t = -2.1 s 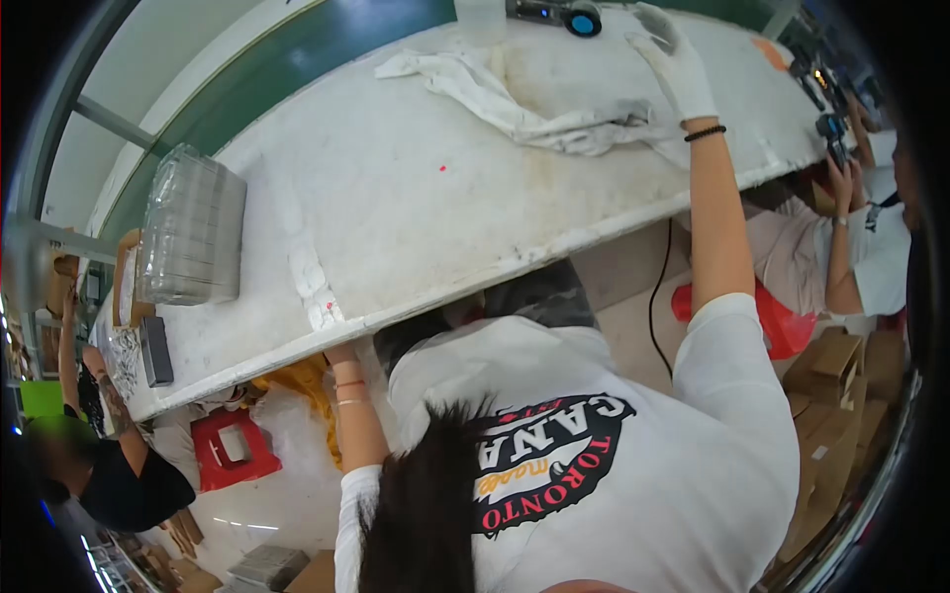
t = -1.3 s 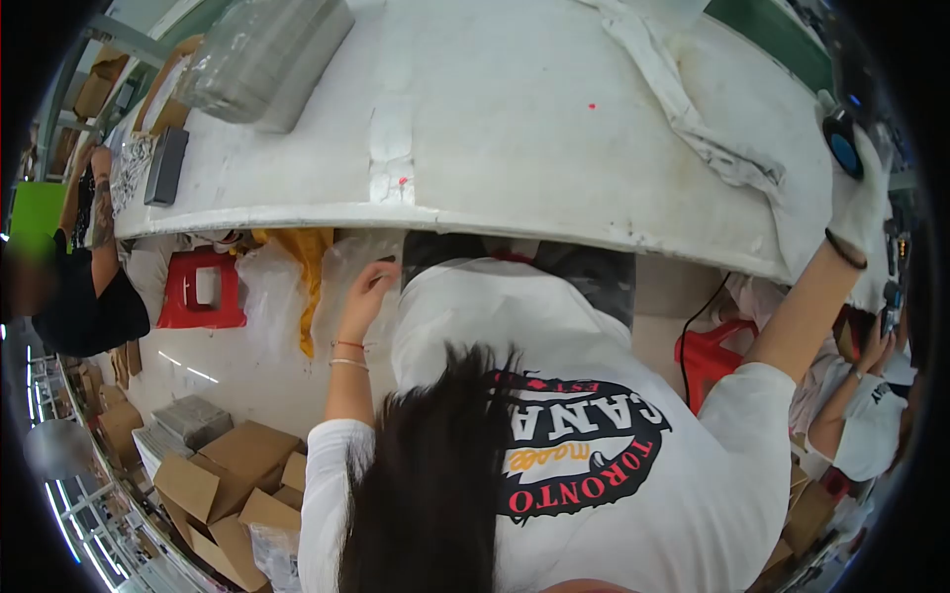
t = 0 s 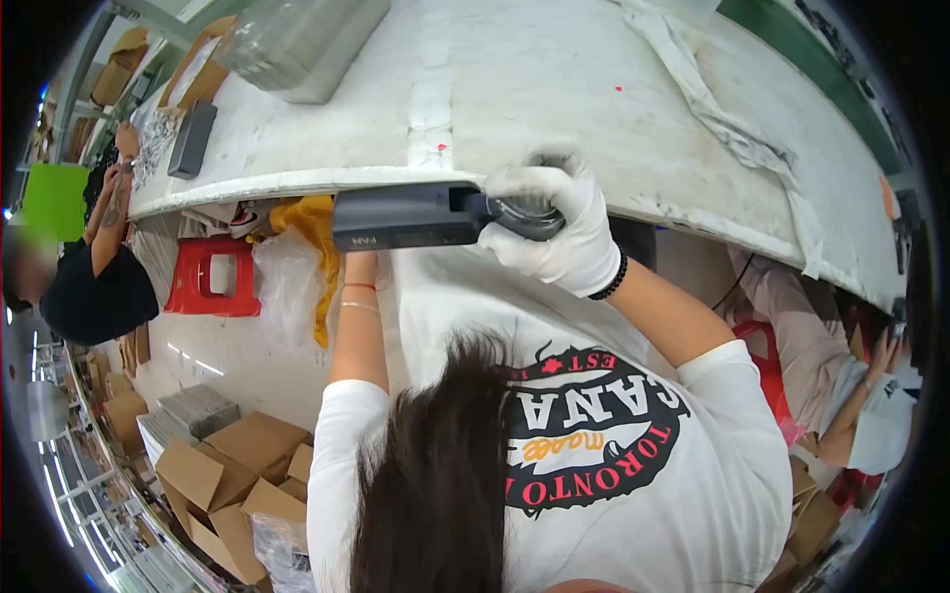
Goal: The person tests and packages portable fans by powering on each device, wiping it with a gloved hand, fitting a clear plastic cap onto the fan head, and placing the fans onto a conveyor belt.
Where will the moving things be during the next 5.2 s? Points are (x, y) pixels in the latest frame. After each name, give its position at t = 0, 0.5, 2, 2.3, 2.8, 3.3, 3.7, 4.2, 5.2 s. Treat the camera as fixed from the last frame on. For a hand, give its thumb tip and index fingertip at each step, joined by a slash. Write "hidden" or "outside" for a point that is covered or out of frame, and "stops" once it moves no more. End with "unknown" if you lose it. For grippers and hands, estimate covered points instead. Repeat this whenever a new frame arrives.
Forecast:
black handheld fan with blue hub: (445, 216) (560, 198) (652, 300) (521, 288) (771, 378) (843, 69) (751, 44) stops
left hand: (378, 202)/(386, 190) (543, 268)/(542, 248) (534, 242)/(531, 215) (533, 240)/(528, 219) (514, 255)/(511, 238) (555, 251)/(588, 226) (610, 21)/outside (608, 72)/(618, 45) (602, 87)/(612, 61)
right hand: (491, 239)/(495, 191) (600, 233)/(624, 188) (706, 302)/(737, 238) (590, 317)/(626, 279) (811, 371)/(826, 316) unknown

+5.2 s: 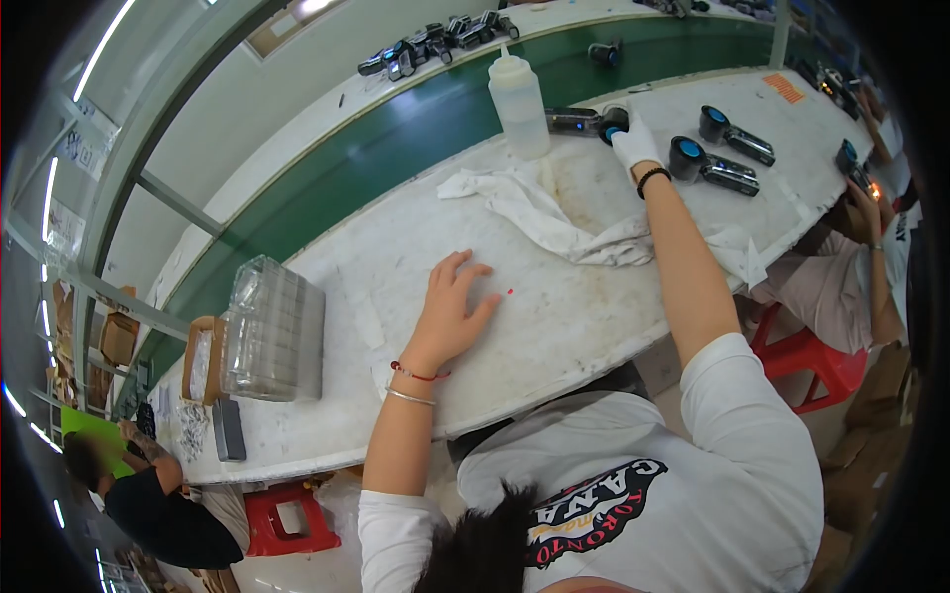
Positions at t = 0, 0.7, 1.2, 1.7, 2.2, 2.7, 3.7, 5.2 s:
black handheld fan with blue hub: (712, 168) (705, 162) (454, 183) (446, 227) (449, 229) (455, 228) (494, 248) (491, 248)
left hand: (493, 300)/(488, 273) (485, 296)/(477, 264) (501, 252)/(463, 206) (472, 253)/(463, 245) (470, 248)/(462, 252) (475, 254)/(467, 251) (492, 292)/(499, 261) (499, 293)/(482, 268)
right hand: (616, 130)/(626, 100) (713, 185)/(705, 151) (418, 204)/(449, 160) (444, 203)/(453, 185) (622, 118)/(616, 118) (622, 114)/(619, 115) (483, 186)/(472, 173) (467, 227)/(479, 151)

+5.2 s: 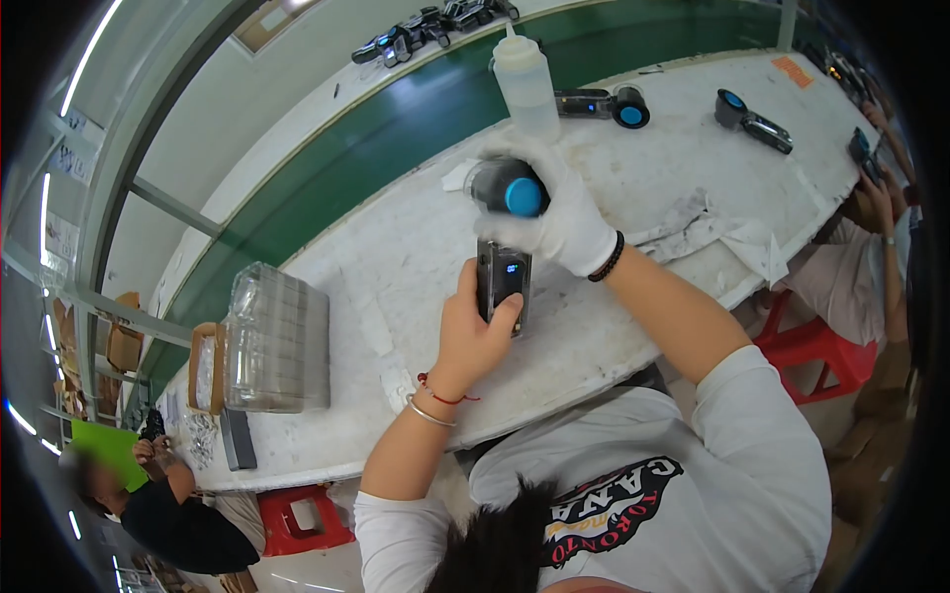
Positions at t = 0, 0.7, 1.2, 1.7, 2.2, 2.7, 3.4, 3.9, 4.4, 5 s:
black handheld fan with blue hub: (505, 249) (495, 258) (404, 273) (406, 303) (406, 303) (411, 285) (348, 167) (317, 195) stops
black handheld fan with blue hub: (477, 75) (477, 75) (477, 75) (477, 75) (477, 75) (477, 75) (477, 75) (445, 85) (487, 133) (503, 237)
clear plastic cover: hidden hidden hidden hidden (245, 306) (407, 278) (346, 169) (314, 197) stops
left hand: (515, 297)/(496, 270) (479, 279)/(481, 237) (407, 313)/(395, 276) (259, 351)/(258, 350) (255, 352)/(239, 367) (442, 352)/(424, 325) (412, 166)/(401, 132) (420, 112)/(403, 111) (396, 126)/(406, 122) (513, 292)/(510, 288)
right hand: (480, 230)/(491, 144) (483, 206)/(495, 155) (475, 217)/(469, 189) (478, 235)/(482, 224) (484, 242)/(482, 234) (488, 236)/(487, 230) (482, 261)/(483, 255) (487, 250)/(489, 246) (472, 213)/(487, 149) (480, 203)/(479, 188)

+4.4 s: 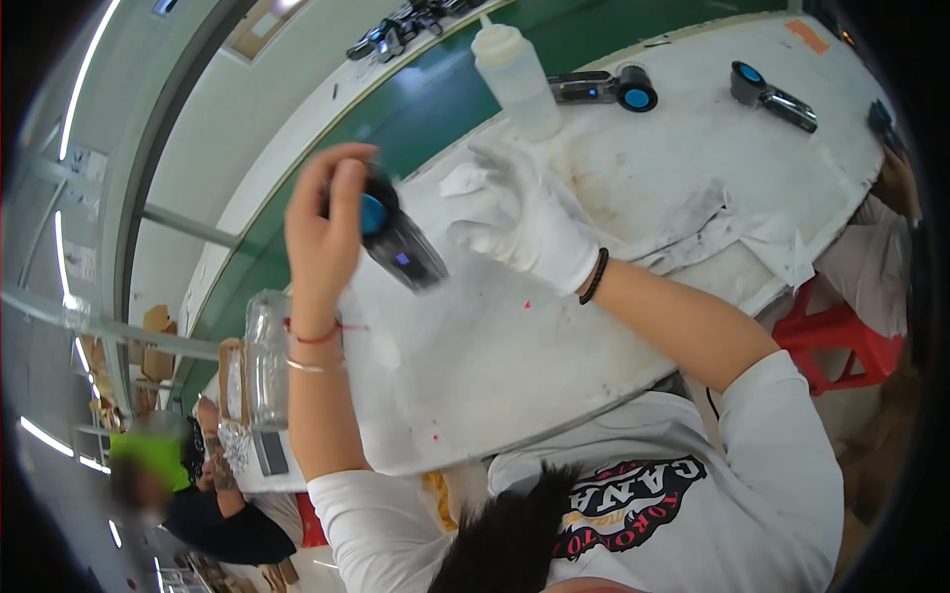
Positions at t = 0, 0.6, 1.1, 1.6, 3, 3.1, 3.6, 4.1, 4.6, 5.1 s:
black handheld fan with blue hub: (389, 231) (470, 287) (464, 296) (474, 295) (454, 288) (446, 288) (418, 329) stops
black handheld fan with blue hub: hidden hidden hidden hidden (721, 147) (721, 147) (721, 147) (721, 147) (701, 137) (490, 245)
clear plastic cover: hidden hidden hidden hidden hidden hidden hidden (265, 337) (224, 314) (407, 361)
left hand: (357, 164)/(369, 154) (508, 315)/(509, 305) (494, 318)/(489, 314) (498, 322)/(506, 301) (448, 327)/(421, 271) (441, 324)/(403, 277) (342, 358)/(306, 346) (273, 356)/(267, 361) (230, 329)/(229, 342) (421, 386)/(402, 339)
right hand: (453, 241)/(467, 165) (460, 230)/(462, 210) (444, 246)/(456, 214) (461, 227)/(453, 194) (461, 256)/(455, 218) (463, 263)/(451, 215) (456, 265)/(452, 228) (643, 126)/(637, 76) (686, 153)/(679, 103) (475, 255)/(461, 174)

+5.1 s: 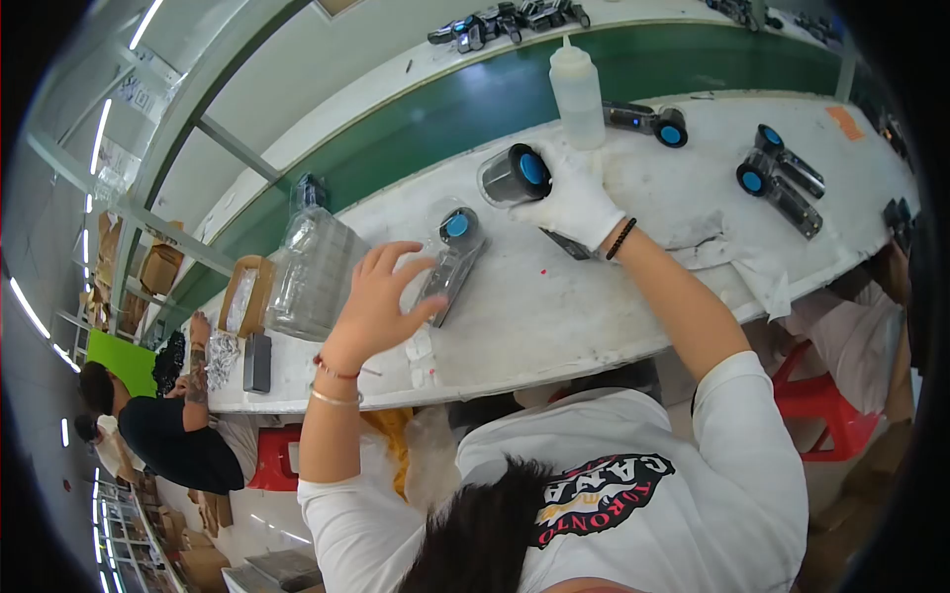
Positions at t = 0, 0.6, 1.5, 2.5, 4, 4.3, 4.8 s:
black handheld fan with blue hub: (453, 262) (450, 141) (366, 160) stops
black handheld fan with blue hub: (534, 199) (544, 190) (536, 229) (488, 218) (447, 289) (447, 289) (453, 278)
black handheld fan with blue hub: (778, 197) (778, 197) (778, 197) (778, 197) (538, 162) (551, 183) (540, 188)
clear plastic cover: (451, 262) (449, 139) (366, 162) stops
clear plastic cover: hidden hidden hidden hidden (301, 243) (270, 194) (448, 284)
left hand: (444, 305)/(439, 263) (451, 184)/(442, 142) (518, 263)/(540, 239) (396, 224)/(412, 191) (299, 268)/(291, 269) (291, 225)/(283, 237) (453, 358)/(465, 290)
right hand: (518, 209)/(522, 148) (515, 210)/(528, 154) (546, 162)/(536, 152) (534, 169)/(526, 161) (517, 151)/(523, 148) (540, 164)/(537, 178) (530, 170)/(527, 182)

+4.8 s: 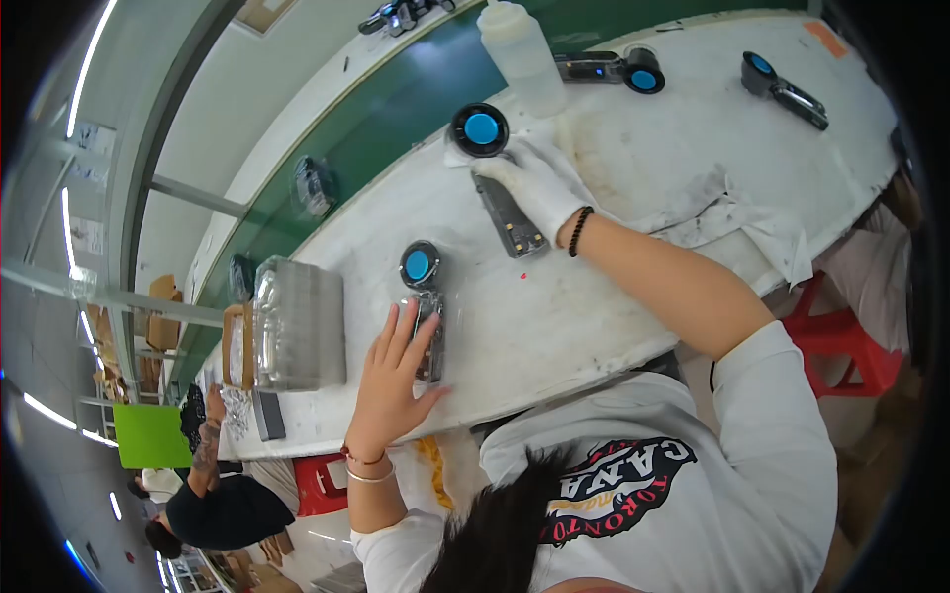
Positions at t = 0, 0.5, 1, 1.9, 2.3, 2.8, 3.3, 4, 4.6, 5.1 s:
black handheld fan with blue hub: (425, 304) (312, 189) stops
black handheld fan with blue hub: (497, 181) (487, 181) (478, 236) (465, 241) (413, 296) (413, 296) (413, 296) (413, 296) (385, 189) (365, 128)
black handheld fan with blue hub: (782, 90) (782, 90) (782, 90) (782, 90) (782, 90) (714, 26) (483, 194) (499, 211) (497, 203) (497, 203)
clear plastic cover: (425, 304) (312, 191) stops
clear plastic cover: hidden hidden hidden hidden hidden (256, 319) (260, 314) (391, 332) (386, 186) (364, 129)
left hand: (443, 392)/(436, 322) (448, 202)/(422, 166) (453, 300)/(470, 243) (449, 297)/(436, 246) (385, 362)/(343, 335) (276, 343)/(272, 333) (280, 339)/(272, 342) (398, 326)/(386, 317) (411, 238)/(401, 193) (528, 271)/(476, 209)
right hand: (478, 167)/(480, 179) (471, 167)/(477, 173) (457, 183)/(455, 142) (458, 201)/(459, 178) (747, 79)/(756, 42) (709, 48)/(716, 23) (466, 198)/(472, 180) (477, 233)/(488, 193) (483, 235)/(488, 191) (481, 195)/(484, 168)

